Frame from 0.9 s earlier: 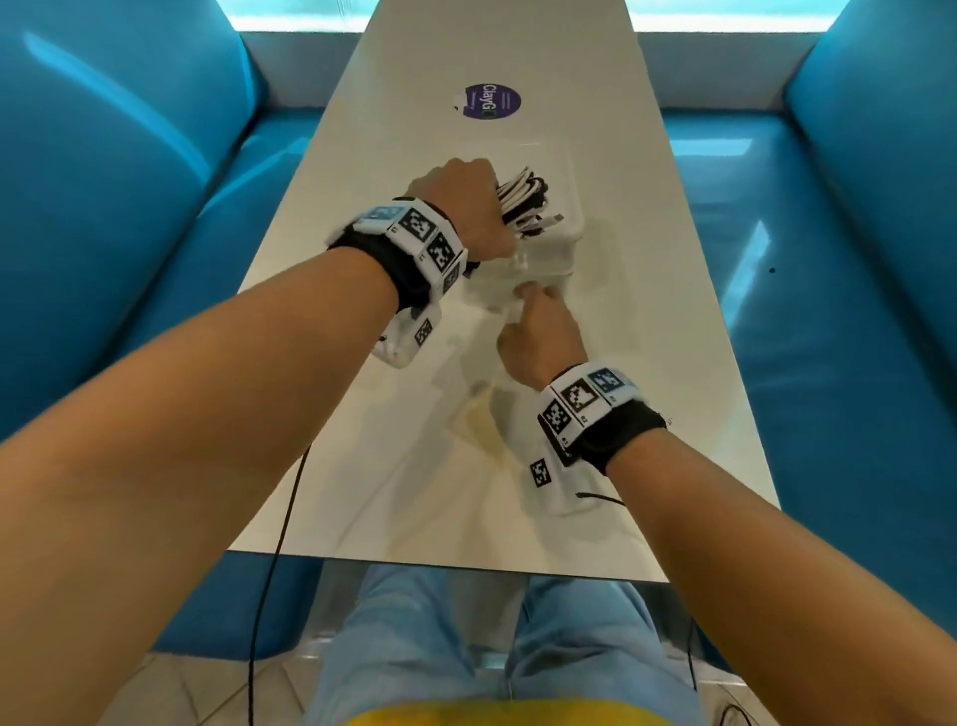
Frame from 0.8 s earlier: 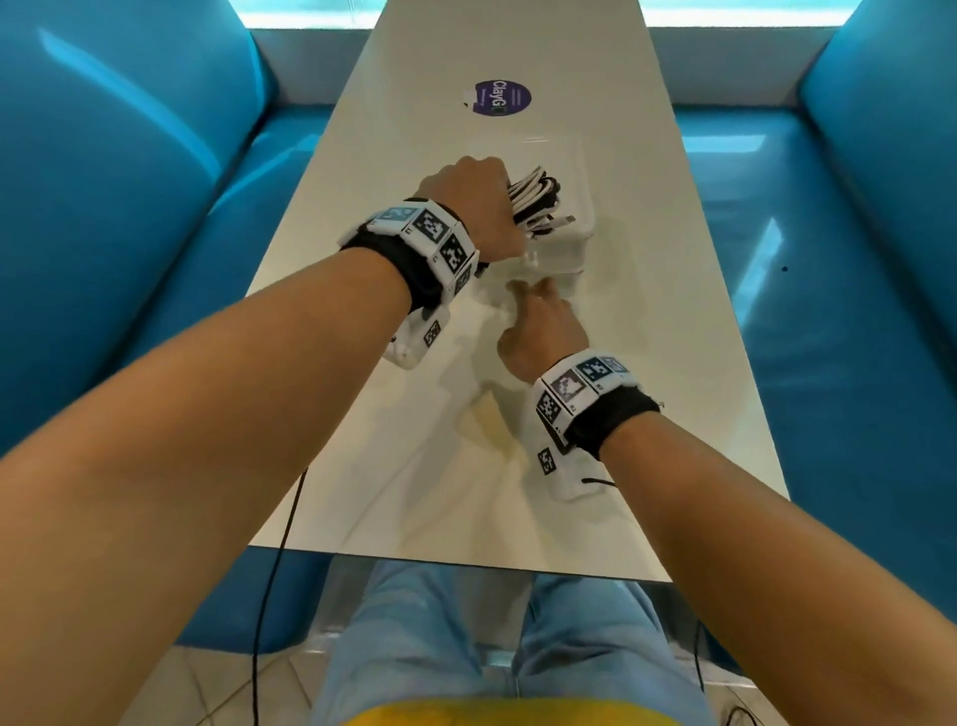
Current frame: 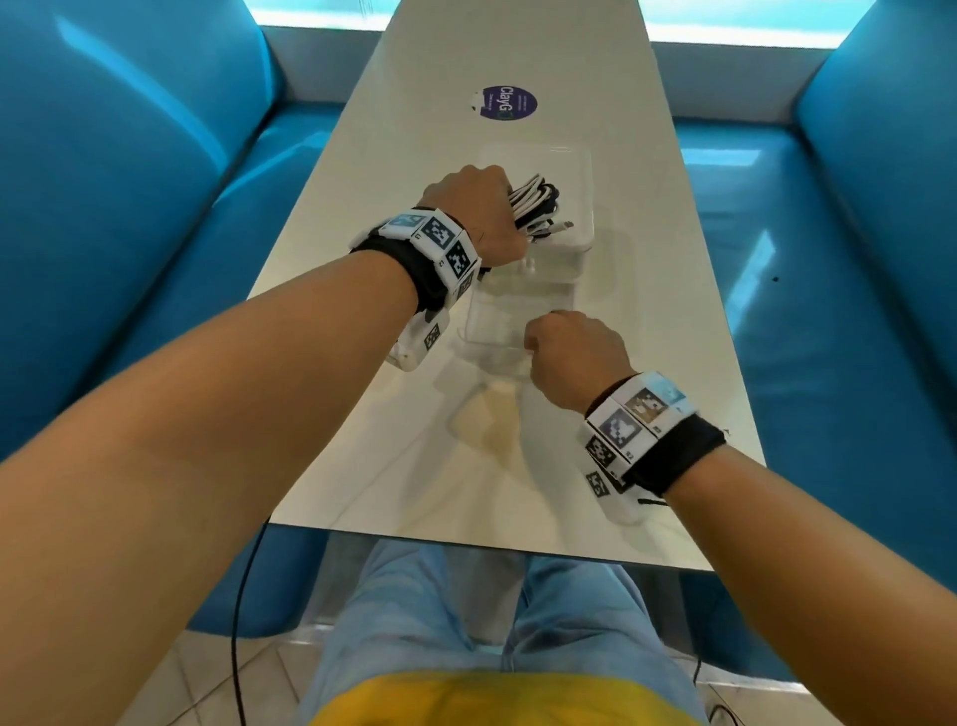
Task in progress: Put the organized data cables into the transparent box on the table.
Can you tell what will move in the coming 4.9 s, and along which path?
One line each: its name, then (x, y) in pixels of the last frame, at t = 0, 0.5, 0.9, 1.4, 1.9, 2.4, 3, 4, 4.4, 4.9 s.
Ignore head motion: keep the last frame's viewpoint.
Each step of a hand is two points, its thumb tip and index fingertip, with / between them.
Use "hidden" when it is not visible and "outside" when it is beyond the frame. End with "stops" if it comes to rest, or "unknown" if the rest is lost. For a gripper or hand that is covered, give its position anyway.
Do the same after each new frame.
bundle of black and white data cables: (529, 210) (522, 226) (545, 292) (552, 368) (544, 324) (535, 318) (519, 335) (520, 348) (527, 344) (532, 335)
transparent plastic drawer: (513, 319) (511, 350) (518, 373) (518, 373) (518, 373) (518, 373) (518, 373) (518, 373) (518, 373) (540, 358)
white-topped plastic drawer box: (544, 201) (544, 201) (544, 201) (544, 201) (544, 201) (524, 225) (513, 229) (510, 224) (520, 221) (524, 220)
left hand: (524, 237)/(502, 207) (519, 256)/(499, 232) (519, 294)/(552, 191) (528, 319)/(603, 245) (503, 357)/(601, 251) (480, 281)/(515, 243) (510, 286)/(510, 238) (534, 310)/(500, 252) (525, 314)/(501, 257) (517, 304)/(504, 261)
right hand: (545, 352)/(531, 345) (532, 398)/(517, 391) (517, 305)/(536, 258) (500, 369)/(508, 342) (529, 361)/(535, 349) (538, 354)/(566, 337) (524, 355)/(545, 362) (509, 378)/(534, 311) (523, 359)/(557, 321) (503, 366)/(528, 305)

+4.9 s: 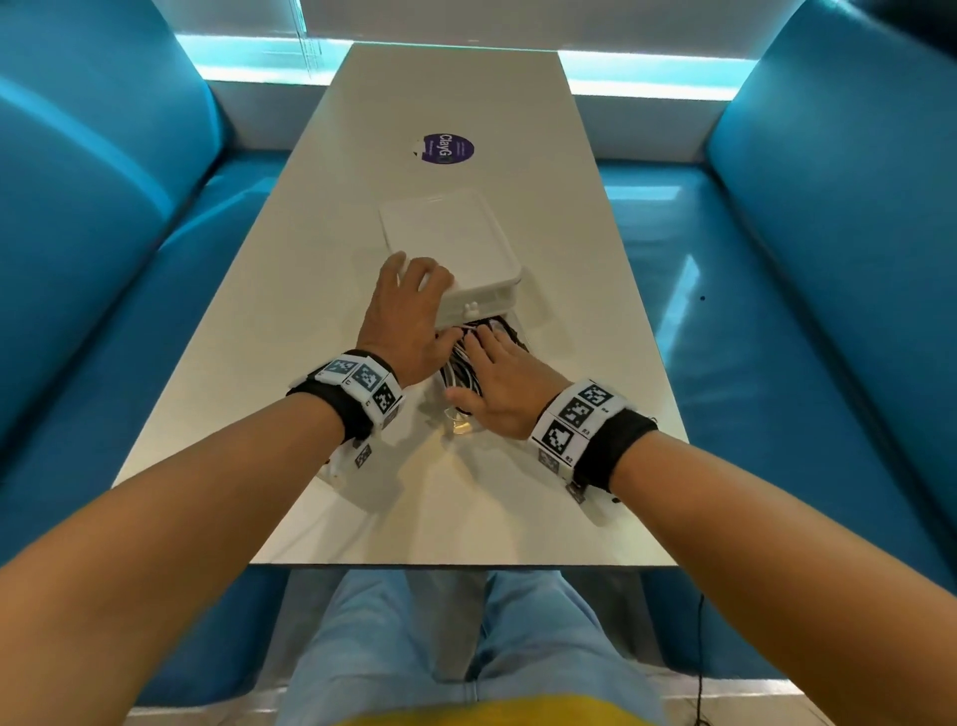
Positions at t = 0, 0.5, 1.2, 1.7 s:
bundle of black and white data cables: (474, 356) (466, 358) (461, 347) (458, 337)
transparent plastic drawer: (478, 376) (467, 377) (460, 366) (456, 351)
left hand: (459, 329)/(445, 290) (435, 320)/(443, 288) (433, 308)/(456, 278) (452, 341)/(456, 280)
right hand: (448, 387)/(470, 329) (451, 417)/(469, 348) (474, 405)/(459, 342) (480, 377)/(464, 340)

